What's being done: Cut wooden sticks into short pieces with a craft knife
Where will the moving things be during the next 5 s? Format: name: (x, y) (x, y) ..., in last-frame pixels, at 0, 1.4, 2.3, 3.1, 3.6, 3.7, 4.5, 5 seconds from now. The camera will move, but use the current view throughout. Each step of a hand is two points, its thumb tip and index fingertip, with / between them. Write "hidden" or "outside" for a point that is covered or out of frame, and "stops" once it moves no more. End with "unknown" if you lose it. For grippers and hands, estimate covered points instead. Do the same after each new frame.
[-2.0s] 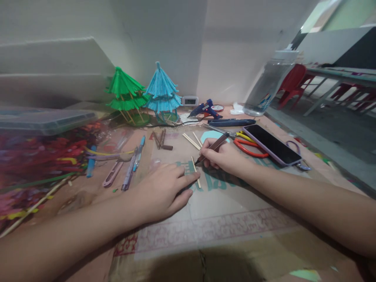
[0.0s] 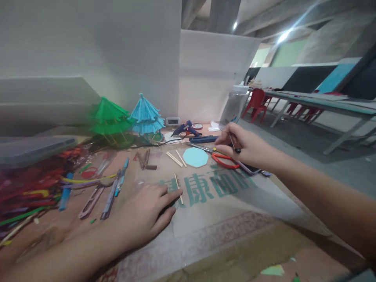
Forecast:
brown marker pen: hidden (256, 153) (249, 161) (252, 147) (185, 161) (190, 160) stops
smartphone in purple case: hidden (234, 164) (232, 164) (235, 149) (243, 153) stops

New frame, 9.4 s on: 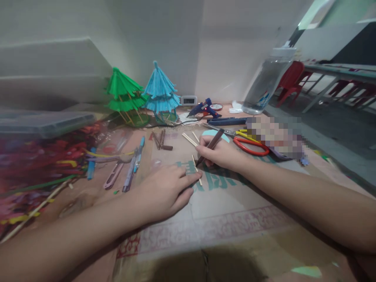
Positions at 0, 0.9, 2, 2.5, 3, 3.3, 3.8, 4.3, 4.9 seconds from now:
right hand: (194, 148)/(204, 152) (194, 148)/(203, 154) (192, 153)/(201, 159) (193, 147)/(200, 152) (191, 154)/(201, 155) (192, 147)/(201, 150) (191, 146)/(200, 147) (191, 149)/(201, 151) (192, 145)/(200, 147)

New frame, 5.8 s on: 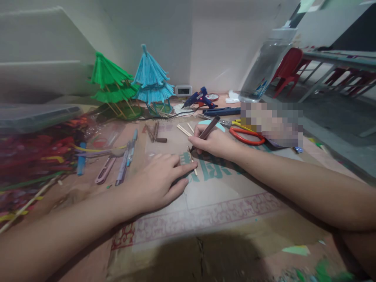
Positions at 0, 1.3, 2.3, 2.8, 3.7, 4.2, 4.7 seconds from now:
brown marker pen: (205, 133) (206, 131) (206, 135) (237, 115) (210, 136) (210, 138) (210, 140)
left hand: (186, 179)/(196, 166) (186, 180)/(198, 170) (188, 186)/(196, 178) stops
right hand: (186, 139)/(196, 142) (190, 128)/(187, 130) (189, 131)/(182, 133) (203, 131)/(212, 127) (197, 141)/(201, 142) (197, 143)/(201, 145) (197, 145)/(201, 146)

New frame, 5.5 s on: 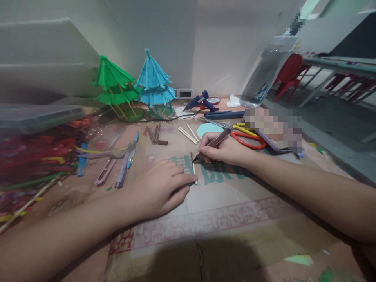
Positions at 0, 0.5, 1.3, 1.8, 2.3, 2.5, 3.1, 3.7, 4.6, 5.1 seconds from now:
right hand: (198, 152)/(203, 152) (198, 154)/(203, 154) (198, 153)/(203, 153) (198, 155)/(203, 155) (197, 152)/(202, 153) (197, 147)/(203, 148) (197, 144)/(199, 145) (198, 143)/(203, 145) stops

